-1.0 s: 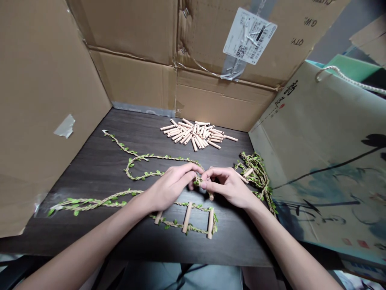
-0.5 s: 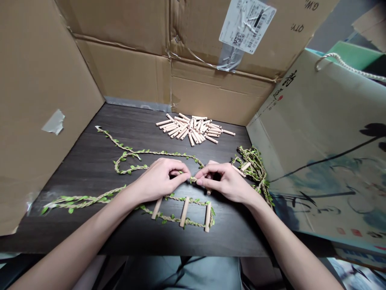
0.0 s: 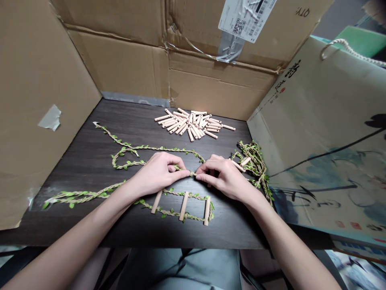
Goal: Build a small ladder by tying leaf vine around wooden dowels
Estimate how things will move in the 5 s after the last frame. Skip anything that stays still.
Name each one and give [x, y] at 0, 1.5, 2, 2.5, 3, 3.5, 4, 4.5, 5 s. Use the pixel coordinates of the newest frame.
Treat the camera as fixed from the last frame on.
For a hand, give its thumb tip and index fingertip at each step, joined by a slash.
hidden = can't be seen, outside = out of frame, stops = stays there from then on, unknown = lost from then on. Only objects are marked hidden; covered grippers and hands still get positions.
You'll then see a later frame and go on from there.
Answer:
long leaf vine with white taped ends: [192, 173] [189, 175] [189, 175] [192, 173] [192, 175] [191, 175] [191, 177] [192, 178] [191, 181]
left hand: [193, 174]/[184, 179] [190, 173]/[184, 179] [189, 173]/[182, 180] [190, 173]/[190, 178] [191, 175]/[190, 180] [191, 177]/[190, 184] [190, 177]/[186, 185] [190, 178]/[189, 185] [190, 182]/[187, 187]
right hand: [195, 177]/[198, 180] [191, 179]/[191, 179] [191, 179]/[192, 178] [194, 179]/[191, 173] [197, 179]/[195, 176] [190, 181]/[191, 182] [191, 183]/[192, 184] [193, 183]/[196, 187] [193, 185]/[194, 183]

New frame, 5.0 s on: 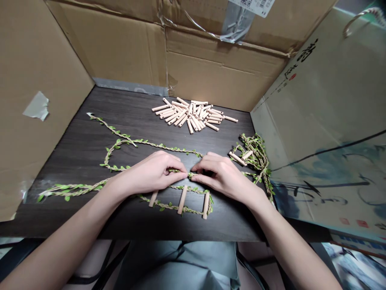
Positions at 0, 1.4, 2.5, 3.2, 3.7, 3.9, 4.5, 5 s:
long leaf vine with white taped ends: [189, 175] [189, 176] [188, 174] [193, 177] [194, 181] [193, 182] [194, 181] [190, 172]
left hand: [188, 175]/[185, 181] [189, 177]/[185, 179] [187, 173]/[185, 177] [188, 176]/[188, 178] [186, 180]/[189, 183] [185, 180]/[187, 183] [185, 179]/[185, 183] [190, 174]/[192, 176]
right hand: [191, 179]/[193, 176] [184, 184]/[191, 179] [185, 178]/[187, 176] [202, 176]/[205, 167] [202, 177]/[202, 172] [202, 177]/[202, 172] [202, 177]/[203, 173] [191, 176]/[195, 177]

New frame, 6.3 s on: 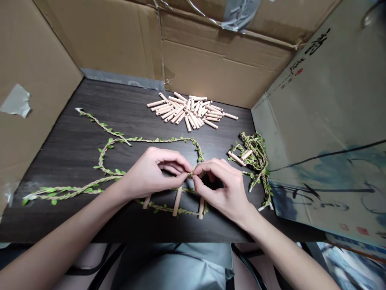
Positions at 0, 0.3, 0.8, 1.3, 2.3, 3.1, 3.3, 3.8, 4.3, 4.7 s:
long leaf vine with white taped ends: [192, 173] [194, 178] [193, 180] [192, 182] [192, 185] [189, 179] [190, 180] [193, 181] [192, 179] [193, 176]
left hand: [187, 177]/[192, 175] [187, 180]/[195, 180] [183, 182]/[189, 183] [184, 181]/[191, 185] [183, 185]/[191, 188] [178, 179]/[183, 185] [180, 178]/[186, 184] [183, 179]/[190, 186] [181, 179]/[187, 185] [184, 179]/[192, 183]
right hand: [197, 176]/[194, 177] [199, 179]/[198, 182] [195, 181]/[195, 184] [196, 183]/[198, 185] [198, 187]/[199, 189] [192, 183]/[193, 186] [196, 184]/[195, 181] [197, 188]/[198, 179] [194, 184]/[204, 176] [195, 185]/[198, 174]

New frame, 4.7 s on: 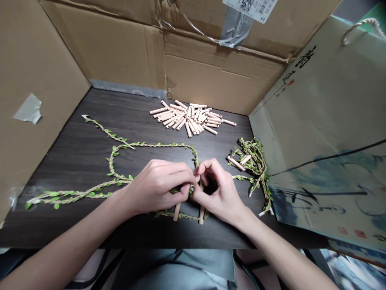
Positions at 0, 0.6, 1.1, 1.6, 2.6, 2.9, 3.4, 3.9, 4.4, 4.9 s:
long leaf vine with white taped ends: [194, 180] [195, 178] [195, 179] [194, 179] [193, 179] [190, 181] [193, 185] [195, 180] [196, 174] [196, 172]
wooden dowel threaded on vine: hidden [209, 175] [208, 176] [208, 176] [201, 175] [200, 177] [199, 180] [197, 181] stops
left hand: [185, 183]/[193, 186] [187, 179]/[189, 183] [185, 179]/[188, 183] [183, 178]/[188, 181] [184, 181]/[185, 182] [182, 182]/[185, 183] [179, 184]/[184, 186] [178, 183]/[183, 186] [175, 180]/[180, 183] [170, 180]/[175, 182]
right hand: [196, 189]/[199, 178] [198, 181]/[208, 172] [201, 183]/[204, 174] [199, 181]/[206, 174] [198, 178]/[196, 170] [193, 184]/[189, 185] [200, 187]/[206, 192] [206, 175]/[201, 173] [211, 168]/[207, 168] [230, 167]/[229, 171]

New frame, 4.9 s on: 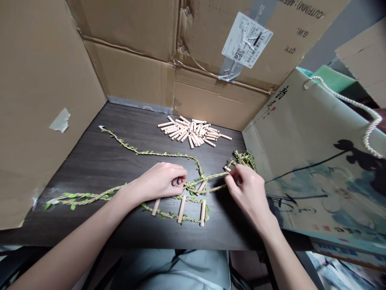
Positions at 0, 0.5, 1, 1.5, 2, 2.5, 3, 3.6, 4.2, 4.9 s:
long leaf vine with white taped ends: [199, 179] [196, 179] [201, 172] [187, 178] [189, 184] [193, 187] [191, 190] [198, 193] stops
left hand: [175, 185]/[180, 187] [176, 183]/[182, 186] [194, 201]/[203, 182] [187, 173]/[180, 182] [139, 161]/[132, 158] [151, 165]/[158, 169] [157, 159]/[159, 154] [190, 192]/[195, 196] [189, 192]/[192, 196] [187, 191]/[191, 197]
right hand: [227, 175]/[226, 178] [206, 176]/[205, 179] [219, 154]/[220, 152] [189, 177]/[193, 176] [202, 189]/[204, 192] [204, 190]/[204, 193] stops

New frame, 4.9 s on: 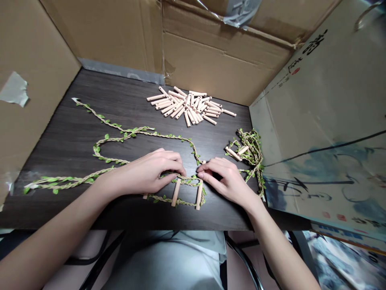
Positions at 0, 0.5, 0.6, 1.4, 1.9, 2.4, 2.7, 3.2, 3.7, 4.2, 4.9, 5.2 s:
long leaf vine with white taped ends: [191, 177] [185, 177] [183, 176] [184, 176] [184, 176] [190, 177] [189, 177] [187, 173] [187, 173] [182, 173] [182, 170] [184, 162]
left hand: [179, 175]/[185, 180] [180, 175]/[184, 178] [180, 174]/[183, 178] [181, 175]/[179, 180] [180, 175]/[180, 180] [185, 189]/[183, 180] [184, 187]/[181, 181] [182, 173]/[177, 178] [181, 173]/[178, 177] [181, 173]/[179, 176] [182, 168]/[180, 173] [184, 156]/[185, 158]
right hand: [200, 175]/[198, 176] [188, 179]/[188, 175] [185, 179]/[186, 177] [187, 180]/[187, 179] [190, 178]/[187, 177] [195, 193]/[195, 180] [194, 191]/[196, 179] [192, 186]/[194, 176] [192, 186]/[194, 176] [185, 176]/[184, 172] [185, 172]/[185, 177] [184, 165]/[184, 169]

